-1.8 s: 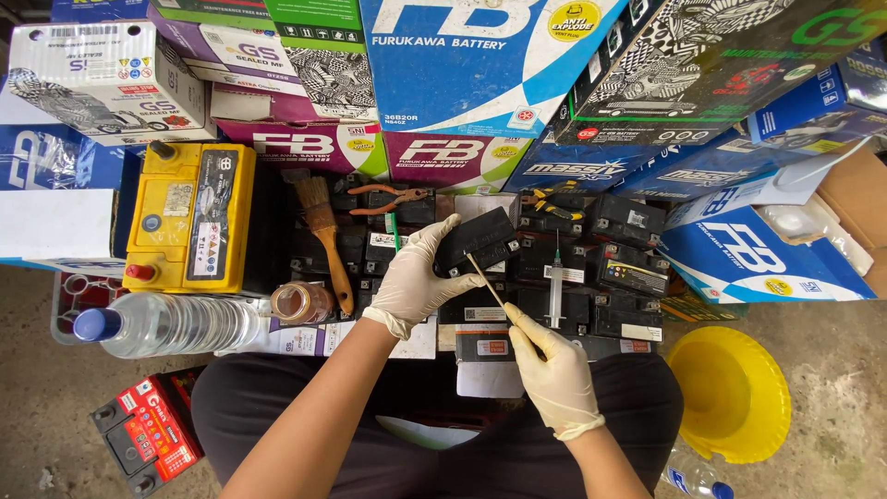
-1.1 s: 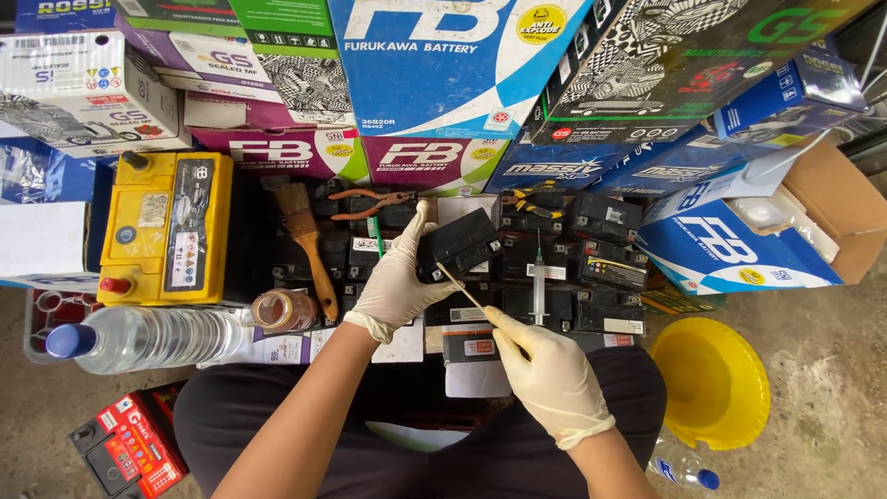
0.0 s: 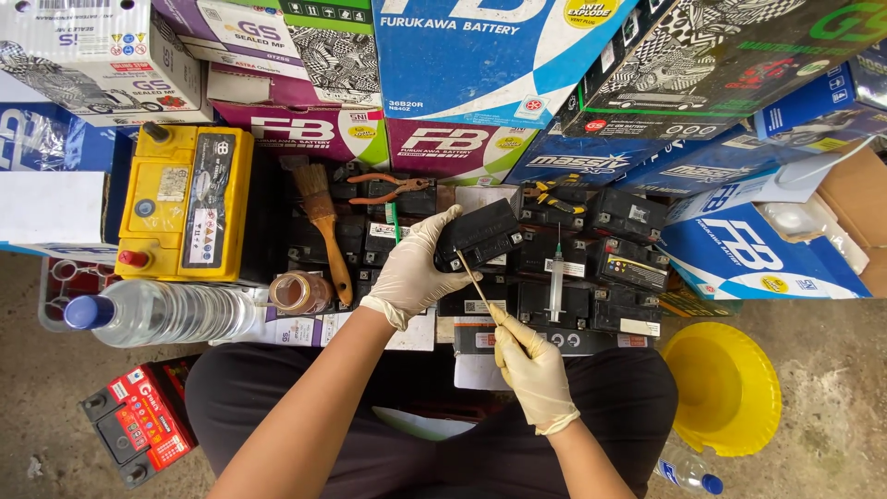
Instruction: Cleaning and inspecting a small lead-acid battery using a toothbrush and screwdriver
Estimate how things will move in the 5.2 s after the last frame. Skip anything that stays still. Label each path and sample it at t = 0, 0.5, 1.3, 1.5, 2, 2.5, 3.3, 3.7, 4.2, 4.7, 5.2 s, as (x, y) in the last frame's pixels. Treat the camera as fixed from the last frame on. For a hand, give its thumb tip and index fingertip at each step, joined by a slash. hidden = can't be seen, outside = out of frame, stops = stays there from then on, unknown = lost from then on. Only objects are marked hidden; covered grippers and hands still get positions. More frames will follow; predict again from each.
screwdriver with black and orange handle: (491, 308) (492, 310) (522, 303) (516, 300) (513, 300) (511, 300) (527, 289) (523, 290) (523, 290) (538, 283) (531, 283)
right hand: (499, 331)/(491, 304) (498, 338)/(492, 305) (532, 336)/(526, 304) (524, 326)/(519, 295) (522, 323)/(514, 297) (519, 323)/(515, 297) (535, 317)/(532, 291) (532, 317)/(529, 293) (533, 316)/(528, 290) (543, 305)/(544, 281) (538, 307)/(536, 282)

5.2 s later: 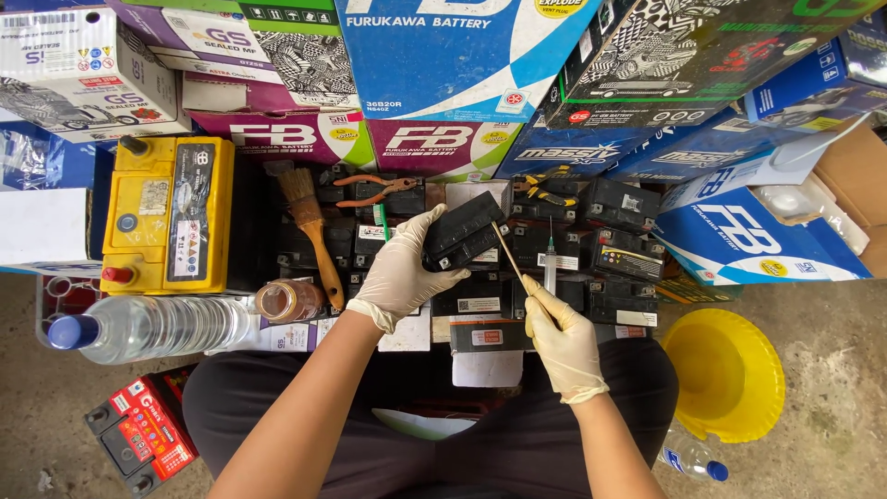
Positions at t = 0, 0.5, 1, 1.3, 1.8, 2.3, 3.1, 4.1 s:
screwdriver with black and orange handle: (523, 280) (528, 279) (525, 281) (527, 291) (508, 287) (512, 285) (496, 290) (489, 299)
right hand: (530, 304)/(527, 279) (541, 289)/(528, 271) (530, 289)/(522, 273) (544, 314)/(530, 290) (518, 297)/(506, 280) (526, 306)/(515, 285) (510, 301)/(491, 284) (505, 315)/(485, 300)

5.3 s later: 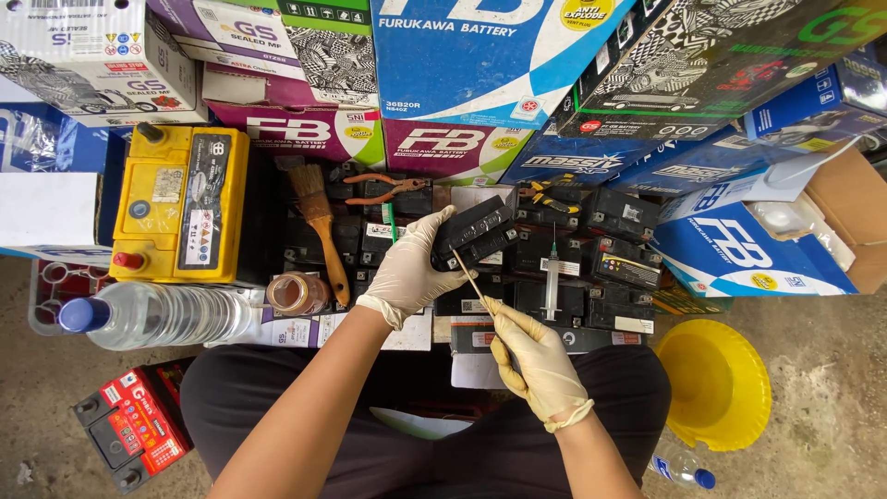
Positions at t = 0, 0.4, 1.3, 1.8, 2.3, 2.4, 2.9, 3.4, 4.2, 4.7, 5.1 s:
screwdriver with black and orange handle: (485, 304) (485, 305) (489, 300) (488, 301) (498, 301) (501, 303) (500, 310) (636, 282) (613, 273) (616, 271) (625, 276)
black battery cell cap strip: (474, 226) (475, 224) (474, 218) (470, 218) (477, 217) (478, 222) (438, 227) (405, 247) (411, 255) (418, 257) (424, 259)
left hand: (472, 276)/(453, 208) (470, 278)/(454, 209) (464, 230)/(460, 206) (474, 224)/(460, 209) (471, 239)/(465, 208) (466, 247)/(466, 221) (446, 225)/(448, 206) (413, 266)/(400, 243) (426, 268)/(413, 234) (482, 272)/(431, 200) (480, 266)/(451, 212)
right hand: (499, 318)/(480, 299) (496, 314)/(478, 301) (494, 317)/(486, 286) (494, 306)/(482, 284) (503, 306)/(492, 285) (503, 307)/(492, 285) (507, 331)/(505, 301) (622, 315)/(634, 292) (609, 294)/(624, 279) (613, 300)/(633, 283) (577, 319)/(592, 298)

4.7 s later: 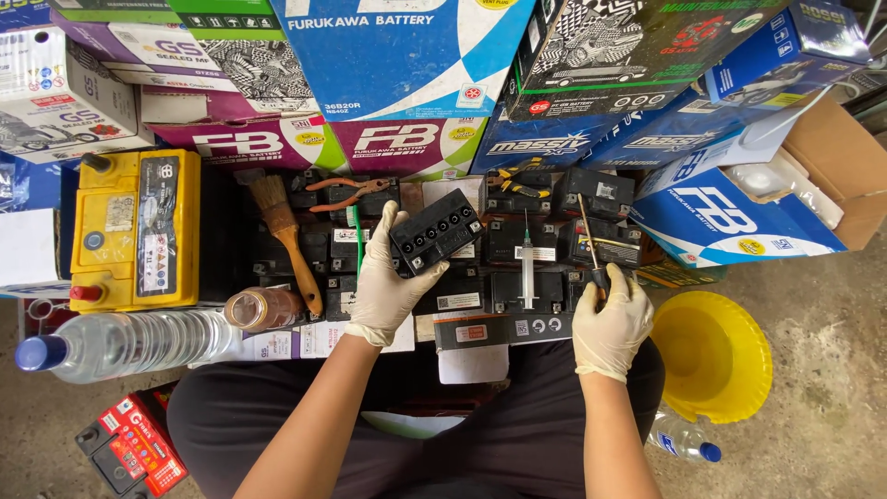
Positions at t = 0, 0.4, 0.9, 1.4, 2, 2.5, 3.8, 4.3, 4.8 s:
small black lead-acid battery: (435, 233) (439, 232) (518, 286) (789, 416) (859, 443) (810, 386) (795, 375) (786, 371) (767, 359)
left hand: (449, 270)/(389, 202) (445, 265)/(410, 212) (504, 317)/(470, 249) (765, 459)/(747, 361) (816, 467)/(821, 367) (687, 436)/(706, 400) (693, 432)/(727, 382) (694, 433)/(734, 373) (695, 431)/(732, 370)
right hand: (594, 284)/(611, 265) (548, 309)/(560, 287) (537, 357)/(566, 321) (743, 441)/(716, 358) (795, 449)/(813, 419) (759, 379)/(816, 386) (751, 371)/(793, 371) (744, 365)/(807, 357) (752, 381)/(776, 338)

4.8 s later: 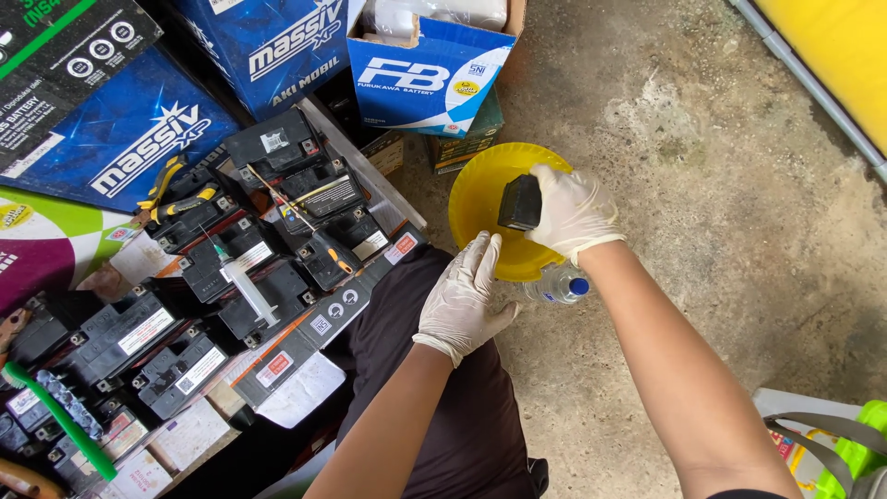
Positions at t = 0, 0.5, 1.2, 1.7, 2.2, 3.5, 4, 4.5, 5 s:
small black lead-acid battery: (521, 204) (509, 226) (528, 219) (524, 231) (525, 242) (493, 243) (504, 242) (515, 240) (515, 253)
left hand: (514, 309)/(500, 237) (515, 271)/(463, 196) (532, 254)/(499, 196) (525, 258)/(505, 198) (523, 264)/(517, 196) (516, 264)/(496, 210) (513, 272)/(501, 208) (514, 276)/(505, 210) (515, 272)/(513, 219)
right hand: (535, 226)/(532, 169) (531, 238)/(498, 195) (544, 246)/(556, 155) (528, 235)/(532, 203) (526, 235)/(524, 212) (507, 191)/(538, 136) (539, 179)/(561, 127) (567, 175)/(580, 115) (498, 280)/(507, 204)

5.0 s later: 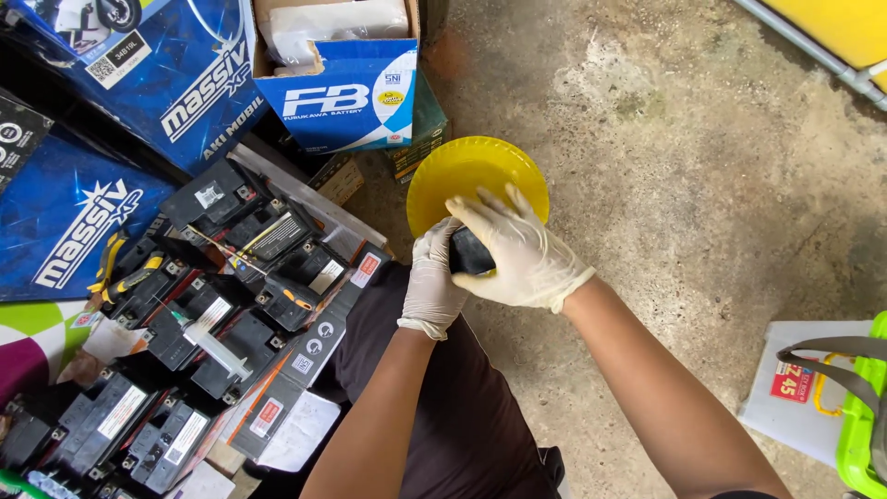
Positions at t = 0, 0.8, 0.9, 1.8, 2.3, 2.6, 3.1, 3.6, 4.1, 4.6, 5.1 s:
small black lead-acid battery: (471, 251) (502, 237) (515, 217) (492, 216) (505, 211) (542, 192) (499, 219) (536, 184) (519, 215) (512, 232) (505, 232)
left hand: (477, 269)/(460, 218) (482, 275)/(497, 187) (483, 235)/(462, 148) (506, 207)/(477, 176) (516, 242)/(502, 180) (470, 267)/(448, 222) (466, 279)/(453, 246) (465, 277)/(450, 248) (462, 273)/(447, 244) (460, 269)/(441, 236) (439, 215)/(452, 216)
right hand: (455, 284)/(446, 206) (493, 276)/(516, 207) (500, 253)/(542, 196) (471, 246)/(504, 209) (470, 230)/(508, 196) (495, 210)/(558, 171) (469, 230)/(503, 202) (495, 192)/(567, 163) (485, 224)/(534, 194) (473, 223)/(520, 221) (473, 227)/(529, 219)

